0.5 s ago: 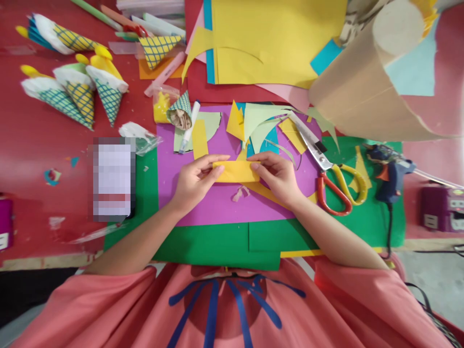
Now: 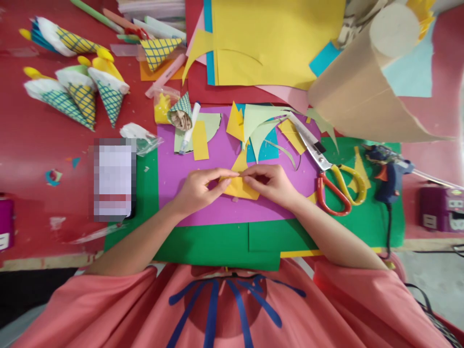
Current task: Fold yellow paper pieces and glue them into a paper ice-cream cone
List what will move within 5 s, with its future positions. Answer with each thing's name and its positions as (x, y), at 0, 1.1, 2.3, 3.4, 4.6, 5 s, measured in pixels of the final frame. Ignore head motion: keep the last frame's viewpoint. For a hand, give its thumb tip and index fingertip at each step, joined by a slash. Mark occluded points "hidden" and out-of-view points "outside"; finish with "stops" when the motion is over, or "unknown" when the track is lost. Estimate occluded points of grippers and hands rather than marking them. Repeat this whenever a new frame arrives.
small creased yellow paper square: (239, 185) (236, 176) (239, 174) (241, 171) (238, 176) (241, 168)
left hand: (230, 180)/(236, 176) (228, 173)/(224, 153) (231, 174)/(225, 167) (232, 176)/(225, 187) (229, 179)/(218, 189) (229, 176)/(225, 172)
right hand: (245, 178)/(240, 180) (246, 176)/(248, 180) (248, 173)/(252, 178) (250, 169)/(257, 177) (248, 176)/(253, 182) (246, 174)/(254, 182)

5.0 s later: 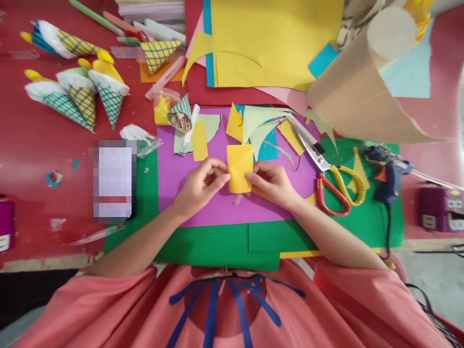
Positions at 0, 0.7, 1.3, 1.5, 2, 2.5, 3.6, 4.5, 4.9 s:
small creased yellow paper square: (240, 169) (245, 168) (233, 166) (233, 163) (230, 161) (236, 164) (236, 166) (239, 183) (239, 183)
left hand: (228, 177)/(225, 173) (236, 188)/(236, 167) (218, 168)/(217, 151) (216, 167)/(222, 165) (214, 164)/(219, 163) (207, 166)/(221, 164) (228, 178)/(217, 152) (230, 181)/(231, 170) (231, 182)/(232, 171)
right hand: (245, 175)/(253, 183) (249, 174)/(257, 183) (247, 175)/(255, 184) (252, 167)/(257, 176) (257, 166)/(258, 163) (250, 175)/(241, 169) (245, 174)/(247, 175) (241, 180)/(242, 181) (241, 180)/(243, 183)

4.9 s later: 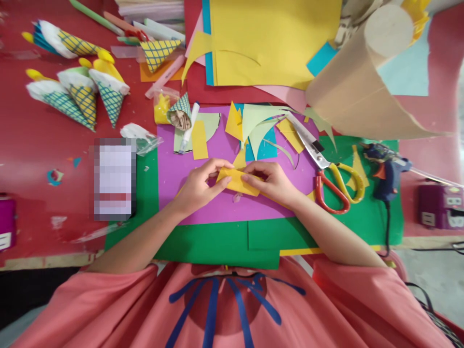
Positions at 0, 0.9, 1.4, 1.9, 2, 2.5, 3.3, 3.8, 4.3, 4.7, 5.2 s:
small creased yellow paper square: (239, 181) (237, 183) (239, 171) (236, 175) (237, 176) (234, 180) (233, 182) (232, 182) (238, 168) (241, 167) (245, 161)
left hand: (231, 179)/(232, 168) (231, 180)/(230, 162) (232, 175)/(230, 178) (233, 176)/(221, 184) (233, 176)/(221, 184) (229, 172)/(219, 180) (223, 166)/(219, 174) (222, 166)/(215, 175) (229, 173)/(220, 186) stops
right hand: (241, 177)/(242, 180) (240, 179)/(241, 182) (245, 170)/(249, 179) (243, 176)/(250, 185) (243, 176)/(250, 185) (241, 179)/(248, 187) (240, 182)/(246, 187) (239, 183)/(247, 187) (244, 171)/(252, 180) (246, 169)/(256, 178) (251, 163)/(260, 173)

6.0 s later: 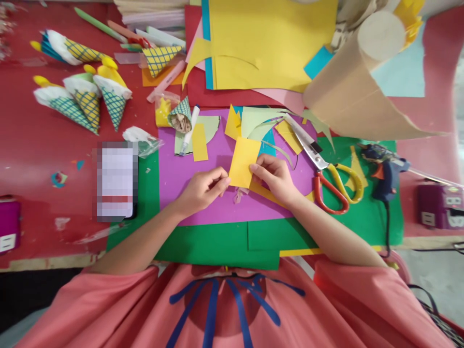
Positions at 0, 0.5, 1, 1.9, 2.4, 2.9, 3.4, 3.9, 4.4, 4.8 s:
small creased yellow paper square: (244, 162) (240, 158) (244, 155) (238, 150) (239, 152) (246, 152) (250, 157) (251, 161) (252, 167) (250, 167)
left hand: (230, 181)/(222, 191) (231, 176)/(223, 188) (240, 171)/(239, 168) (223, 155)/(208, 173) (224, 157)/(209, 175) (231, 162)/(232, 146) (232, 164)/(238, 151) (231, 168)/(240, 157) (235, 167)/(240, 168) (235, 169)/(240, 167)
right hand: (250, 165)/(257, 176) (251, 164)/(251, 175) (242, 166)/(246, 173) (251, 155)/(247, 164) (251, 154)/(252, 145) (251, 154)/(256, 139) (252, 153)/(257, 138) (253, 153)/(257, 139) (249, 162)/(248, 160) (248, 161)/(247, 159)

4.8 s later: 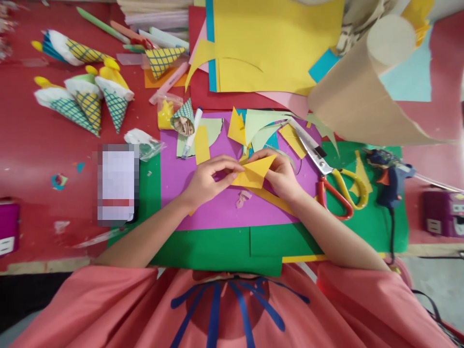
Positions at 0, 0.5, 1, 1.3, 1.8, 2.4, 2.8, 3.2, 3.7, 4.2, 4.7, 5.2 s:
small creased yellow paper square: (254, 172) (246, 157) (253, 161) (254, 160) (245, 173) (244, 174) (243, 175) (245, 173) (244, 169) (242, 159) (238, 164) (241, 174)
left hand: (238, 174)/(244, 171) (232, 164)/(237, 155) (237, 171)/(245, 164) (238, 171)/(241, 172) (235, 169)/(229, 179) (232, 174)/(228, 180) (233, 173)/(228, 180) (234, 177)/(226, 185) (235, 173)/(227, 182) (241, 171)/(236, 173) (236, 174)/(229, 166) (238, 185)/(236, 186)
right hand: (252, 166)/(251, 164) (262, 154)/(263, 146) (253, 161)/(253, 161) (256, 159)/(258, 163) (248, 170)/(248, 171) (245, 174)/(247, 175) (245, 173)/(248, 176) (247, 170)/(252, 176) (250, 171)/(251, 171) (242, 176)/(241, 165) (251, 170)/(246, 168) (253, 166)/(252, 152)

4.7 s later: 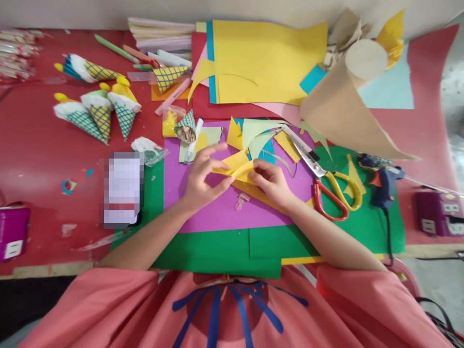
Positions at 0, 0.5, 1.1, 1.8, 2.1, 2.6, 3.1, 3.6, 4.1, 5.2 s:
small creased yellow paper square: (236, 167) (239, 177) (241, 181) (243, 185) (236, 189) (235, 194) (232, 190) (235, 191) (232, 188) (239, 184)
left hand: (235, 177)/(228, 169) (237, 188)/(234, 188) (237, 193)/(241, 188) (239, 204)/(245, 190) (239, 182)/(239, 176) (240, 180)/(236, 182) (235, 172)/(231, 177) (238, 175)/(234, 180) (230, 169)/(228, 177) (235, 175)/(231, 179)
right hand: (248, 173)/(244, 172) (250, 169)/(249, 157) (250, 170)/(250, 156) (247, 174)/(249, 158) (245, 181)/(241, 164) (244, 183)/(239, 167) (245, 176)/(244, 161) (245, 174)/(245, 159) (246, 189)/(246, 166) (242, 183)/(244, 176)

